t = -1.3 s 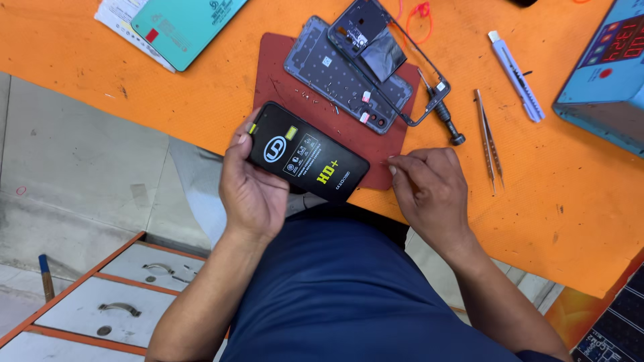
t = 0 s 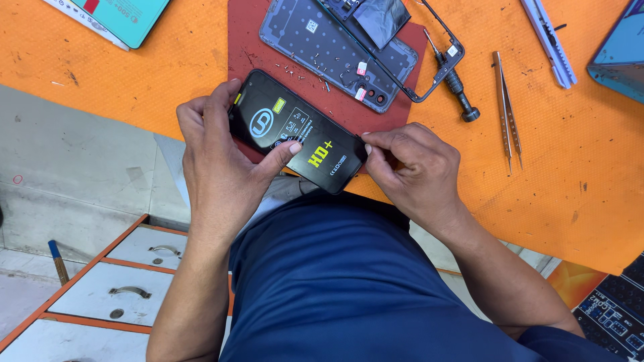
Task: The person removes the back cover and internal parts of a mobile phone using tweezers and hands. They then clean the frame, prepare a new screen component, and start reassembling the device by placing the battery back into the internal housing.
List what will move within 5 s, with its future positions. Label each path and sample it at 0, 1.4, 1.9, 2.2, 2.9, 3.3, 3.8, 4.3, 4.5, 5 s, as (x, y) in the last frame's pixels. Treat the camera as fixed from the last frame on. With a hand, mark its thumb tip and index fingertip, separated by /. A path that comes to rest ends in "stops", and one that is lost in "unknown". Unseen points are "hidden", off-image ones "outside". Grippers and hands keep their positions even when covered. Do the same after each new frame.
right hand: (372, 144)/(368, 135) (364, 145)/(361, 135) (345, 133)/(341, 120) (344, 130)/(341, 120) (340, 126)/(334, 116) (335, 123)/(327, 114) (311, 108)/(302, 98) (299, 101)/(290, 89) (316, 114)/(306, 102) (301, 103)/(292, 91)

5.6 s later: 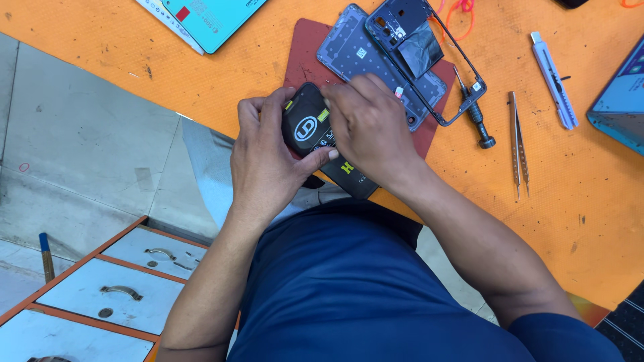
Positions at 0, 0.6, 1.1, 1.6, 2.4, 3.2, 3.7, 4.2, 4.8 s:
black HD+ screen protector: (325, 140) (332, 143) (335, 146) (329, 137) (329, 147) (338, 141) (351, 129) (344, 142) (337, 147)
phone body with silver inner frame: hidden hidden hidden outside outside outside hidden hidden (282, 228)
left hand: (336, 157)/(290, 89) (334, 160)/(290, 91) (332, 157)/(286, 95) (328, 151)/(278, 97) (325, 138)/(290, 109) (322, 148)/(296, 109) (388, 186)/(386, 142) (376, 190)/(393, 171) (228, 175)/(306, 156)
right hand: (331, 102)/(326, 91) (367, 110)/(367, 94) (449, 83)/(458, 67) (335, 186)/(358, 123) (343, 192)/(361, 130) outside outside unknown

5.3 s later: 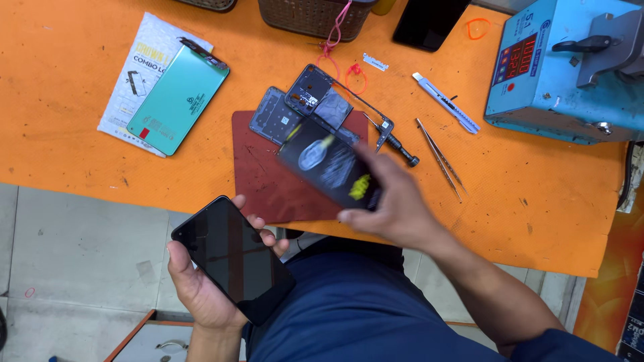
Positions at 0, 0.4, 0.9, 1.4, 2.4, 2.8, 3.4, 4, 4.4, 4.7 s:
black HD+ screen protector: (332, 164) (456, 4) (436, 27) stops
phone body with silver inner frame: (232, 260) (249, 238) (273, 232) (266, 212) (256, 228) (256, 227) (256, 222) (254, 214) (255, 219) (258, 215)
black cracked display panel: (232, 260) (248, 238) (281, 230) (267, 212) (275, 223) (275, 222) (275, 217) (278, 204) (283, 207) (286, 203)
left hand: (164, 248)/(239, 201) (185, 235)/(248, 184) (216, 209)/(295, 174) (201, 219)/(283, 166) (216, 216)/(291, 174) (215, 217)/(290, 175) (221, 215)/(292, 179) (240, 239)/(297, 175) (233, 247)/(314, 181) (226, 231)/(316, 185)
right hand: (346, 213)/(368, 144) (410, 35)/(484, 1) (365, 159)/(370, 141) (443, 107)/(447, 91) (296, 183)/(297, 171) (296, 184)/(295, 169) (291, 175)/(287, 162) (314, 189)/(314, 175) (318, 192)/(325, 180) (317, 187)/(324, 176)

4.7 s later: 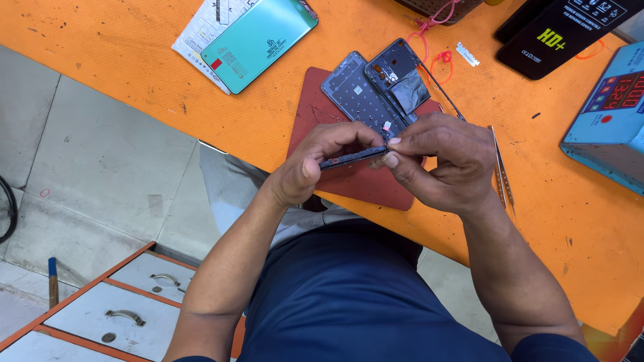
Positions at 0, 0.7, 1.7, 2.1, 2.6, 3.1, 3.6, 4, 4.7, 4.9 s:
phone body with silver inner frame: (353, 157) (345, 207) (342, 207) (344, 213) stops
black cracked display panel: (354, 161) (345, 209) (342, 208) (344, 215) (348, 220) stops
metal tweezers: (502, 172) (502, 172) (501, 161) (518, 171) (491, 154) (481, 162) (482, 175) stops
left hand: (299, 167)/(380, 153) (299, 157)/(374, 181) (306, 154)/(371, 192) (326, 162)/(376, 205) (334, 172)/(380, 213) (332, 167)/(377, 212) (333, 168)/(376, 218) stops
right hand: (384, 156)/(398, 146) (376, 167)/(379, 170) (505, 181)/(520, 182) (470, 181)/(470, 169) (431, 190)/(431, 163) (406, 186)/(415, 170) (399, 190)/(410, 178) (398, 192)/(400, 179) stops

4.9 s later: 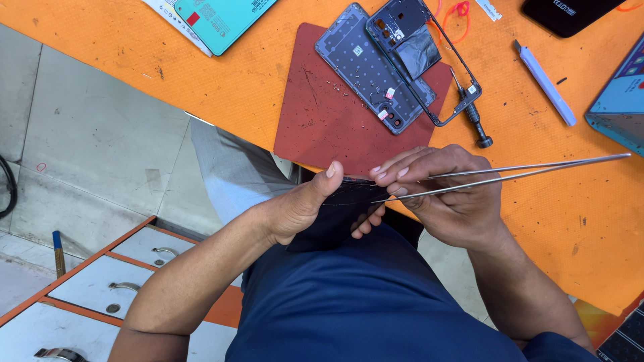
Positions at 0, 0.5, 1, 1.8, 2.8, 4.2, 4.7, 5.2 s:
phone body with silver inner frame: (338, 211) (338, 212) (338, 213) (339, 213) (340, 213) (338, 211) (329, 197) (363, 189)
black cracked display panel: (338, 214) (338, 215) (338, 216) (339, 217) (340, 218) (338, 218) (330, 211) (387, 200)
metal tweezers: (502, 175) (500, 176) (498, 167) (498, 176) (491, 164) (495, 173) (540, 148) (582, 150)
left hand: (328, 160)/(376, 211) (330, 161)/(377, 211) (332, 162)/(377, 212) (332, 168)/(382, 210) (327, 171)/(383, 201) (320, 170)/(378, 202) (294, 161)/(359, 180) (361, 265)/(385, 140)
right hand: (399, 189)/(403, 176) (397, 191)/(400, 175) (395, 187)/(402, 173) (395, 193)/(399, 178) (390, 190)/(398, 179) (393, 192)/(404, 180) (464, 160)/(475, 152) (468, 184)/(433, 171)

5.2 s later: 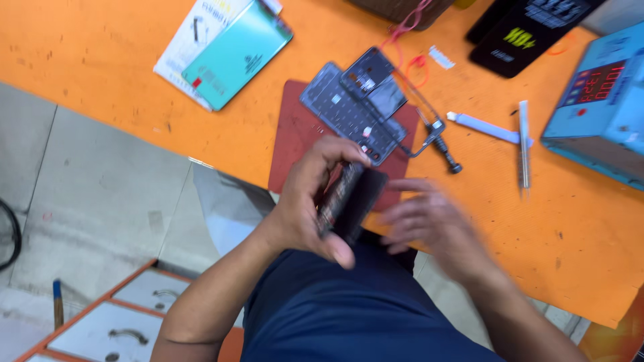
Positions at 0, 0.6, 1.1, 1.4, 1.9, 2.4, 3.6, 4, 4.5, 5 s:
phone body with silver inner frame: (340, 199) (369, 159) (332, 149) (325, 155) (328, 157) (334, 159) (309, 158) (300, 156) (307, 155) (318, 168)
black cracked display panel: (360, 206) (393, 170) (349, 148) (346, 149) (364, 141) (375, 149) (427, 128) (603, 207) (467, 296) hidden
left hand: (343, 262)/(356, 158) (356, 262)/(343, 132) (343, 160)/(349, 100) (325, 158)/(346, 107) (326, 166)/(340, 108) (355, 183)/(331, 100) (262, 140)/(339, 121) (247, 125)/(322, 111) (254, 121)/(328, 111) (284, 137)/(339, 131)
right hand: (439, 192)/(410, 185) (388, 171)/(369, 117) (339, 186)/(349, 111) (340, 180)/(346, 117) (371, 172)/(362, 110) (385, 178)/(360, 121) (443, 119)/(413, 107) (620, 200)/(604, 192) (467, 291)/(467, 282) (443, 269)/(445, 258)

